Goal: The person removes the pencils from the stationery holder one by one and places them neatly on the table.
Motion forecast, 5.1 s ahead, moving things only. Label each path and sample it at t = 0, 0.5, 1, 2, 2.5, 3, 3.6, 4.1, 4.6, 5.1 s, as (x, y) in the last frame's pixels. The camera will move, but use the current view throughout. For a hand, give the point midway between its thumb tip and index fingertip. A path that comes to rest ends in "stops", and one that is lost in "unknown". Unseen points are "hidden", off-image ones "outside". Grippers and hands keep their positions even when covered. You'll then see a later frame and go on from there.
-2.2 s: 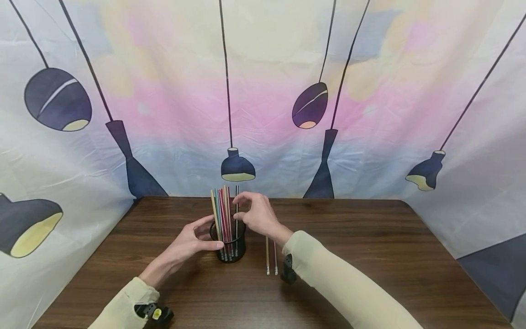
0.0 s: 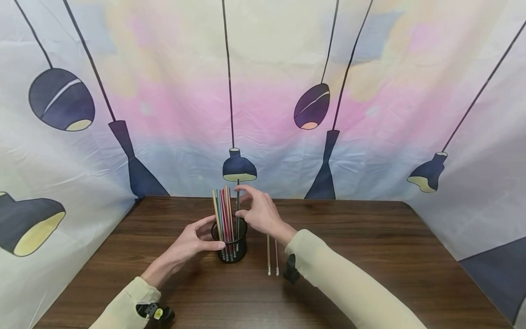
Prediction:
dark green pencil: (238, 217) (237, 211) (238, 204) (260, 193) (279, 207) (285, 222) (287, 234) (287, 240) (286, 242) (285, 245)
right hand: (227, 202) (227, 196) (228, 189) (251, 177) (269, 192) (275, 208) (276, 219) (276, 226) (275, 228) (273, 233)

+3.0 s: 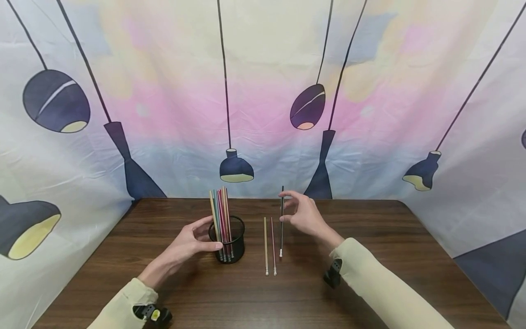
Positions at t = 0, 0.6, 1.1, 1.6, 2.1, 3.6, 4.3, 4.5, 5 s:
dark green pencil: (282, 222) (284, 234) (284, 240) (283, 242) (282, 245) stops
right hand: (272, 208) (273, 219) (273, 226) (272, 228) (270, 233) stops

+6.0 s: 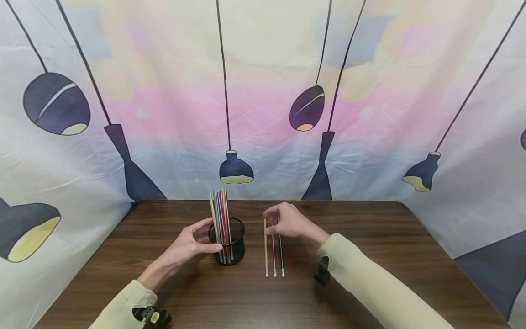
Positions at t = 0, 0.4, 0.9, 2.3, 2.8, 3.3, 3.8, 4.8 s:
red patterned pencil: hidden hidden (229, 226) (229, 226) (229, 227) (229, 226) (231, 222) (233, 208)
right hand: (257, 225) (250, 220) (238, 218) (219, 216) (218, 218) (217, 218) (219, 210) (221, 195)

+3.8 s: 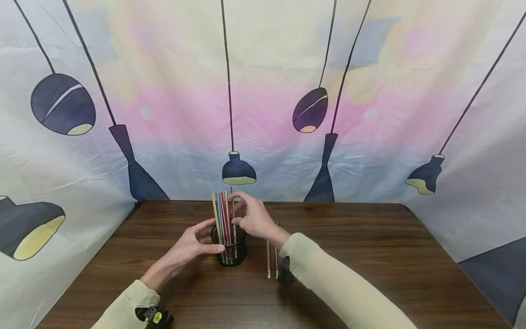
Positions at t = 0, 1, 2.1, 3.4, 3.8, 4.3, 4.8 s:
red patterned pencil: (233, 223) (236, 209) (253, 190) (291, 223) (293, 235) (293, 240) (291, 243)
right hand: (222, 210) (224, 195) (243, 174) (281, 209) (283, 220) (283, 226) (281, 233)

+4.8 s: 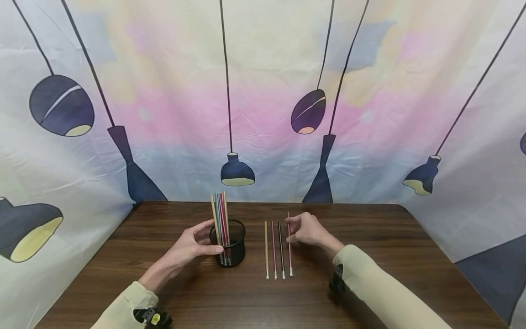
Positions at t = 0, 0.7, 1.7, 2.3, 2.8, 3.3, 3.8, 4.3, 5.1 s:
right hand: (280, 234) (278, 236) (276, 238) (278, 239) (278, 239) (279, 238) (279, 234) (274, 230) (252, 227)

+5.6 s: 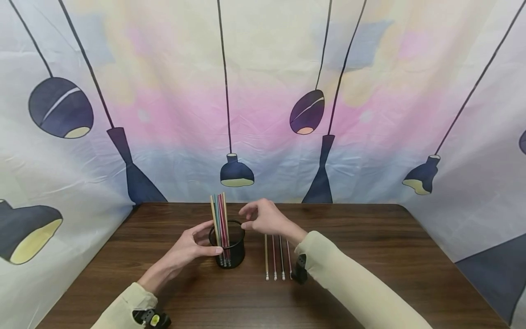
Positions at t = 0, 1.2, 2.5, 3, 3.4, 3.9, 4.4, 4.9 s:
yellow pencil: (226, 228) (228, 227) (231, 225) (234, 220) (236, 215) (237, 206) (244, 196) (262, 194)
right hand: (233, 222) (219, 218) (219, 213) (222, 207) (224, 203) (225, 194) (232, 182) (250, 181)

